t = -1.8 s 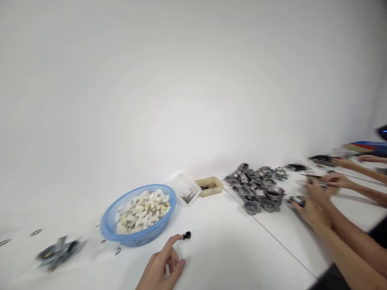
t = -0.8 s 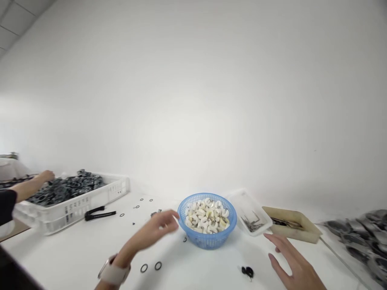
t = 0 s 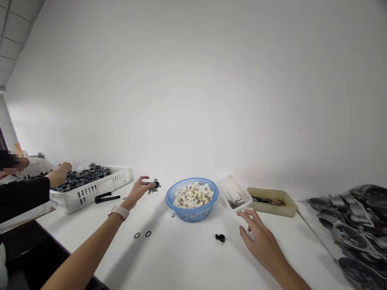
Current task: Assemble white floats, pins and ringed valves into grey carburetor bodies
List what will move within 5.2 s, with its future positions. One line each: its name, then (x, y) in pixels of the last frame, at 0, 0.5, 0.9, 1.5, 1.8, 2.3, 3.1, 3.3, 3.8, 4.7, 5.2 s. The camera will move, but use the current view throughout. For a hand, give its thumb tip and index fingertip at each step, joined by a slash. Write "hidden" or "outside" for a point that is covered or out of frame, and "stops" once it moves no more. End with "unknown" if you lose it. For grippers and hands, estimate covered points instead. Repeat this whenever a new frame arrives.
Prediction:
grey carburetor body: (154, 186) (185, 240) (189, 272) (195, 266) stops
white plastic float: hidden hidden hidden hidden hidden (186, 199) (195, 243) (193, 243) (192, 255) (197, 238) (194, 253)
left hand: (156, 182)/(154, 179) (180, 252)/(204, 229) outside/(218, 278) (202, 200)/(201, 194) (189, 202)/(189, 199) (189, 205)/(190, 201) (186, 228)/(186, 238) (185, 230)/(187, 240) (187, 248)/(197, 251) (194, 238)/(202, 234) (185, 260)/(198, 247)
right hand: (245, 224)/(238, 216) (244, 224)/(240, 216) (247, 223)/(241, 215) (242, 227)/(236, 222) (242, 228)/(235, 227) (241, 227)/(236, 230) stops

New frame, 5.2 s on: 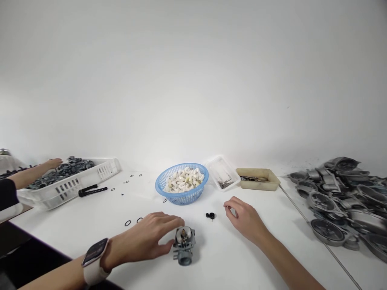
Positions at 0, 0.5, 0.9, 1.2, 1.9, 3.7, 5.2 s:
grey carburetor body: (184, 246) (188, 244) (189, 244) (188, 244) (187, 242) (191, 228) (193, 227)
white plastic float: (183, 234) (184, 237) (185, 235) (184, 234) (184, 235) (192, 226) (191, 224)
left hand: (174, 242)/(187, 228) (186, 265)/(199, 225) (185, 253)/(190, 234) (181, 247)/(193, 232) (189, 250)/(191, 233) (188, 253)/(202, 222) (192, 234)/(193, 222)
right hand: (229, 207)/(225, 211) (231, 206)/(227, 211) (230, 208)/(227, 212) (230, 208)/(228, 212) (230, 208)/(229, 211) (218, 179)/(221, 177) (198, 218)/(200, 217)

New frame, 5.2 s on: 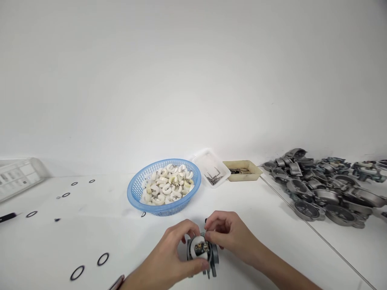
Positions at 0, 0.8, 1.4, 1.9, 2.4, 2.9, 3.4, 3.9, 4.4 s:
thin metal pin: (204, 235) (208, 243) (207, 243) (207, 245) stops
left hand: (204, 264)/(199, 243) (205, 259)/(200, 243) (204, 260)/(201, 243) (203, 261)/(200, 243) (204, 261)/(199, 243) (206, 274)/(202, 244) (208, 274)/(208, 246) (204, 272)/(204, 246) (207, 272)/(204, 248)
right hand: (206, 235)/(207, 233) (211, 258)/(205, 234) (209, 256)/(205, 241) (208, 258)/(206, 244) (209, 261)/(207, 243) (209, 260)/(206, 245) (209, 267)/(207, 247) (212, 256)/(206, 237) (215, 259)/(209, 244)

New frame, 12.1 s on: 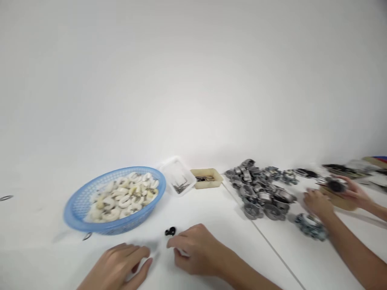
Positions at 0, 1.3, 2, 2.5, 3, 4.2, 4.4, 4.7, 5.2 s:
small black ringed valve: (171, 231) (171, 231) (170, 242) (169, 246) (160, 263) (156, 265) stops
left hand: (148, 257)/(145, 267) (143, 256)/(145, 260) (145, 261)/(145, 266) (147, 265)/(148, 268) (152, 267)/(149, 274) (156, 251)/(157, 263) (155, 251)/(156, 262) (156, 249)/(154, 264) (154, 248)/(152, 268)
right hand: (180, 253)/(172, 253) (175, 262)/(173, 273) (179, 243)/(166, 249) (173, 246)/(163, 252) (162, 253)/(151, 266) (162, 267)/(161, 268) (161, 268)/(160, 269) (161, 266)/(158, 271) (162, 262)/(162, 276)

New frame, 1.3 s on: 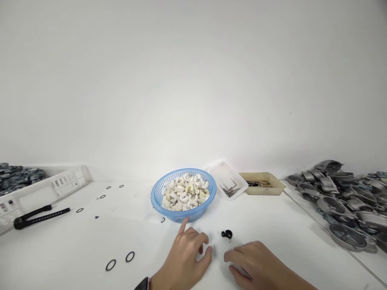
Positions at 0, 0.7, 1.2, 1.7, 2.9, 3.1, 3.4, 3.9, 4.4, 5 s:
small black ringed valve: (227, 234) (229, 242) (228, 245) (224, 258) (220, 258) (220, 258) (220, 259) (219, 260) (219, 257) (220, 256)
left hand: (206, 246)/(208, 250) (209, 251)/(210, 256) (211, 256)/(212, 258) (217, 259)/(214, 265) (219, 244)/(221, 257) (219, 245)/(220, 256) (220, 242)/(219, 257) (218, 241)/(217, 260) (226, 273)/(222, 260) (224, 266)/(225, 269)
right hand: (237, 263)/(237, 274) (238, 245)/(226, 247) (233, 246)/(223, 249) (225, 248)/(216, 257) (226, 262)/(226, 263) (226, 262)/(225, 263) (226, 261)/(223, 264) (226, 258)/(228, 271) (226, 261)/(231, 276) (226, 258)/(229, 272)

